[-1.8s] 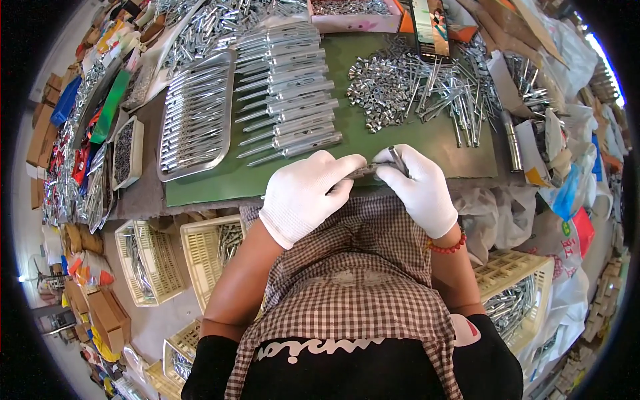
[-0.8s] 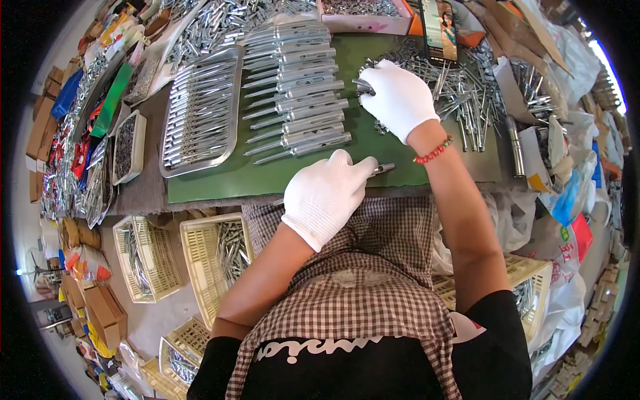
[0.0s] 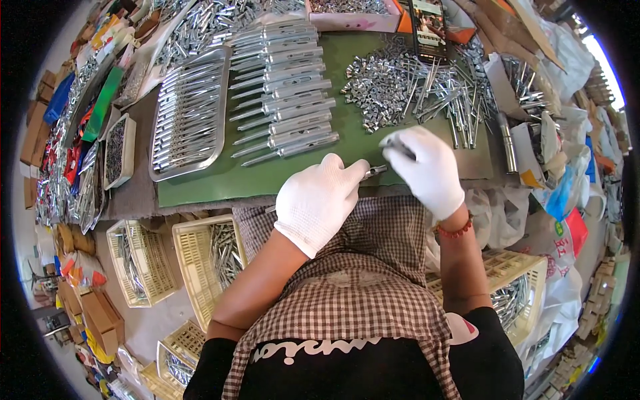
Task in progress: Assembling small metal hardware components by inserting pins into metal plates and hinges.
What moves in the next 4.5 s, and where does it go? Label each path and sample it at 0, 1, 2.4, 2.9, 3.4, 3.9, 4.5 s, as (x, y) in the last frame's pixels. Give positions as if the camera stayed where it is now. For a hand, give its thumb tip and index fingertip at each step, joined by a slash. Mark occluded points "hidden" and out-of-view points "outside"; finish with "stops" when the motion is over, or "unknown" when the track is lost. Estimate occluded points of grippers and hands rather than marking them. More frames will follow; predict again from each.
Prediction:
small metal rod tool: (401, 149) (401, 166) (417, 138) (426, 149) (399, 130) (355, 154) (385, 150)
steel spring latch bolt: (360, 177) (360, 177) (356, 179) (342, 180) hidden hidden hidden
steel spring latch bolt: (298, 148) (298, 148) (298, 148) (298, 148) (298, 148) (321, 163) (331, 166)
left hand: (350, 182)/(359, 170) (351, 181)/(361, 170) (359, 186)/(365, 170) (364, 181)/(357, 177) (248, 235)/(245, 221) (316, 164)/(315, 144) (326, 177)/(329, 157)
right hand: (387, 151)/(389, 144) (390, 170)/(388, 158) (431, 114)/(407, 147) (447, 129)/(415, 154) (375, 127)/(365, 136) (342, 169)/(352, 153) (380, 156)/(366, 154)

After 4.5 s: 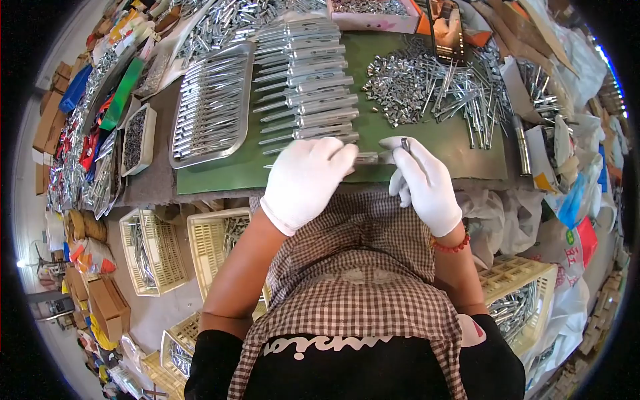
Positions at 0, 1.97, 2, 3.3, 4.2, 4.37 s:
small metal rod tool: (405, 146) (394, 110) (391, 112) (413, 126) (408, 170) (405, 167)
steel spring latch bolt: (352, 159) (378, 168) (378, 168) (380, 171) (376, 175) (375, 175)
left hand: (346, 170)/(351, 151) (369, 173)/(377, 161) (369, 173)/(377, 161) (370, 176)/(379, 166) stops
right hand: (400, 152)/(386, 149) (395, 113)/(396, 109) (393, 114)/(394, 109) (406, 129)/(409, 122) (402, 172)/(400, 161) (400, 169)/(398, 158)

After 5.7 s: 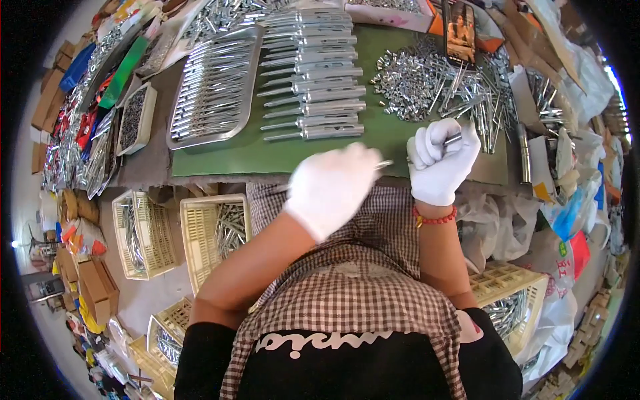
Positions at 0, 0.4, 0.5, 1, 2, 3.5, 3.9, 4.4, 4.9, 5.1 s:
small metal rod tool: (452, 140) (425, 144) (416, 148) (408, 125) (421, 152) (421, 144) (407, 163) (412, 168) (431, 129) (436, 131)
steel spring latch bolt: (323, 133) (323, 133) (323, 133) (338, 144) (373, 169) (382, 164) (380, 168) (375, 168) (381, 169) (380, 170)
left hand: (368, 176)/(356, 170) (263, 213)/(261, 195) (302, 183)/(307, 161) (336, 152)/(335, 140) (368, 185)/(370, 160) (371, 171)/(379, 161) stops
right hand: (471, 123)/(439, 145) (432, 121)/(408, 141) (419, 124)/(402, 140) (392, 126)/(377, 120) (411, 151)/(391, 157) (407, 144)/(415, 139) (399, 166)/(402, 160) (404, 163)/(405, 158) (422, 129)/(425, 126) (427, 130)/(427, 123)

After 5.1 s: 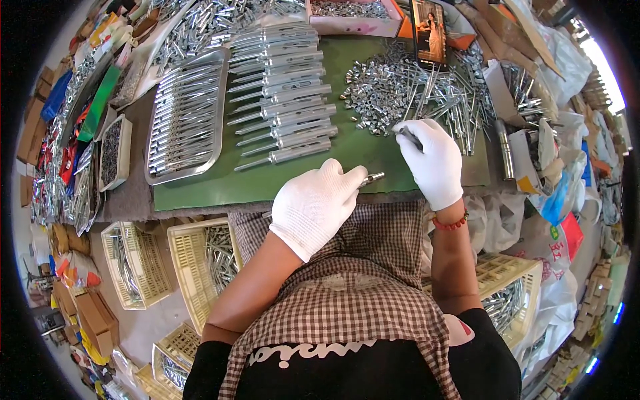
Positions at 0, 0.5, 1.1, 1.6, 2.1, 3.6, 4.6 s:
small metal rod tool: (411, 138) (366, 159) (355, 170) (392, 176) (412, 165) (406, 137) (394, 180)
steel spring latch bolt: (358, 184) (351, 186) (341, 187) (361, 183) stops
left hand: (350, 188)/(357, 177) (346, 190)/(354, 180) (330, 193)/(336, 184) (359, 187)/(364, 177) stops
right hand: (401, 138)/(401, 130) (365, 164)/(360, 154) (360, 174)/(362, 165) (385, 174)/(384, 168) (399, 164)/(398, 157) (399, 137)/(404, 132) (387, 181)/(385, 170)

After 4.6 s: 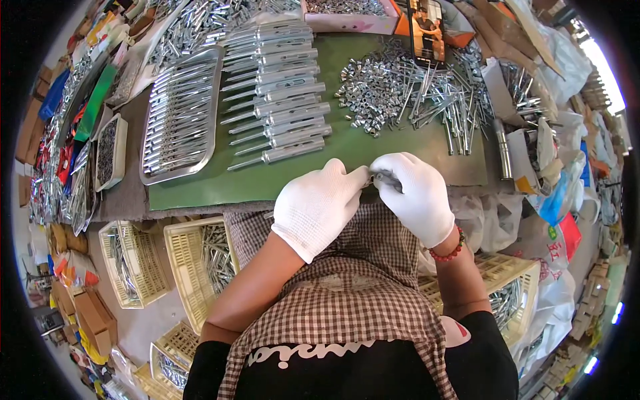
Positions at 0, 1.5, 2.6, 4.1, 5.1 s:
small metal rod tool: (388, 180) (428, 151) (387, 153) (391, 88) (386, 137)
steel spring latch bolt: (356, 183) (324, 191) hidden hidden hidden
steel spring latch bolt: (285, 153) (285, 153) (286, 150) (353, 179) (352, 178)
left hand: (353, 189)/(361, 177) (353, 187)/(342, 183) (294, 160)/(290, 144) (342, 185)/(350, 174) (342, 186)/(349, 175)
right hand: (381, 181)/(378, 170) (449, 132)/(415, 160) (377, 153)/(358, 144) (395, 90)/(389, 80) (382, 140)/(383, 132)

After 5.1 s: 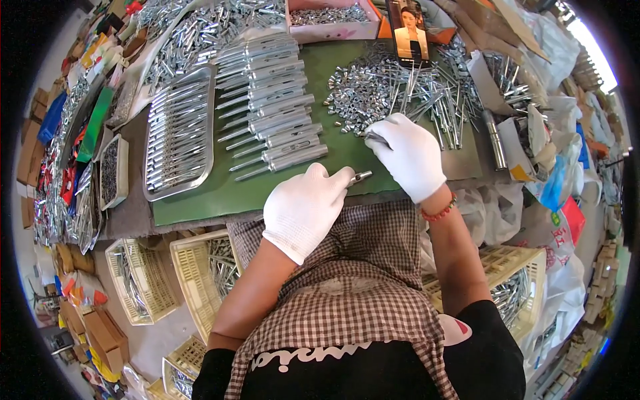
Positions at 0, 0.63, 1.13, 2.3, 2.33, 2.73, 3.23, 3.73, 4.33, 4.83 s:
small metal rod tool: (378, 140) (382, 147) (381, 175) (395, 138) (395, 138) (400, 156) (396, 142) (376, 142) (373, 155) (380, 164)
steel spring latch bolt: (347, 182) (347, 182) (343, 184) (342, 184) (342, 184) (328, 185) hidden hidden hidden hidden
steel spring latch bolt: (289, 161) (289, 161) (289, 161) (289, 161) (289, 161) (289, 161) (289, 161) (310, 173) (332, 181) (338, 182)
left hand: (338, 190)/(344, 179) (339, 189)/(345, 179) (341, 188)/(346, 177) (345, 191)/(349, 177) (345, 191)/(349, 178) (353, 182)/(345, 180) (252, 233)/(245, 213) (309, 180)/(302, 172) (330, 198)/(328, 172) (327, 188)/(345, 172)
right hand: (374, 144)/(374, 135) (375, 148)/(376, 143) (370, 177)/(370, 170) (407, 113)/(385, 146) (407, 114)/(384, 148) (414, 127)/(392, 161) (411, 117)/(387, 145) (368, 139)/(350, 135) (362, 157)/(350, 167) (365, 174)/(366, 168)

